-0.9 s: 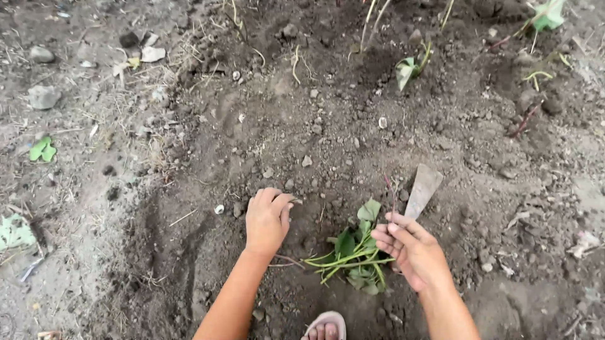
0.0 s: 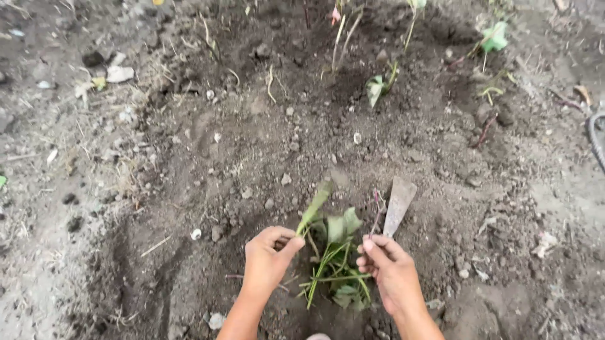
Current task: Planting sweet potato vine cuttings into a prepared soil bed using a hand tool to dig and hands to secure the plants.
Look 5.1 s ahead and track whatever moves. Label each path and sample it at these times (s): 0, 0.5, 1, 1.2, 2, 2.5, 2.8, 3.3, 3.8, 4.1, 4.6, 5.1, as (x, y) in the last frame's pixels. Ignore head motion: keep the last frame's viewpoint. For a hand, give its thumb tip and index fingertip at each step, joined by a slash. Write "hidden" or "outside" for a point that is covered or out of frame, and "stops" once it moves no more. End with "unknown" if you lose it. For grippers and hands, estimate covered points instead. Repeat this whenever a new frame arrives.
metal hand trowel: (396, 213) (396, 213) (396, 213) (396, 213) (493, 167) (441, 152) (430, 156) (444, 152) (453, 167) (462, 162) (460, 176) (431, 200)
leafy green vine cutting: (310, 215) (324, 209) (322, 219) (315, 227) (318, 145) (311, 147) (314, 146) (378, 119) (422, 144) (421, 135) (433, 126) (433, 126)
thin purple vine cutting: (376, 217) (354, 219) hidden hidden hidden hidden hidden hidden hidden hidden hidden hidden
left hand: (300, 241)/(300, 240) (336, 236)/(336, 236) (337, 242)/(340, 235) (338, 254)/(345, 246) (341, 163)/(342, 159) (335, 162)/(336, 161) (335, 161)/(337, 159) (388, 141)/(386, 136) (397, 151)/(391, 149) (400, 149)/(394, 152) (399, 153)/(408, 118) (382, 185)/(387, 150)
right hand: (368, 244)/(363, 238) (348, 247)/(348, 242) (350, 252)/(345, 244) (354, 259)/(348, 253) (501, 211)/(511, 182) (449, 168)/(453, 157) (427, 169)/(422, 163) (438, 176)/(435, 170) (442, 175)/(447, 165) (460, 156)/(463, 163) (463, 204)/(468, 195) (435, 245)/(436, 222)

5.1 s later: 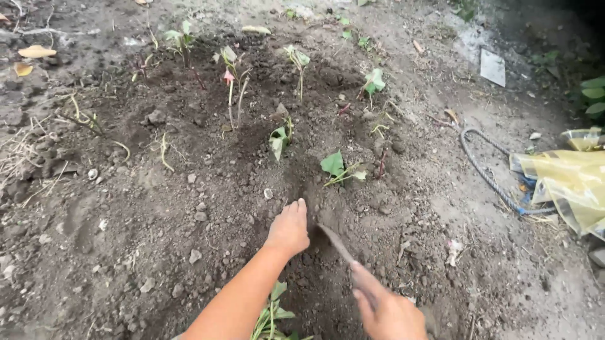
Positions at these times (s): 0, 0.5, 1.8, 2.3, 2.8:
metal hand trowel: (341, 249) (310, 234) (347, 207) (357, 209) (314, 254)
left hand: (302, 235)/(300, 199) (284, 226)/(283, 183) (273, 223)/(291, 205) (275, 223)/(292, 198) (270, 266)/(268, 259)
right hand: (355, 293)/(353, 267) (318, 266)/(314, 240) (348, 216)/(357, 207) (360, 229)/(367, 213) (327, 304)/(330, 270)

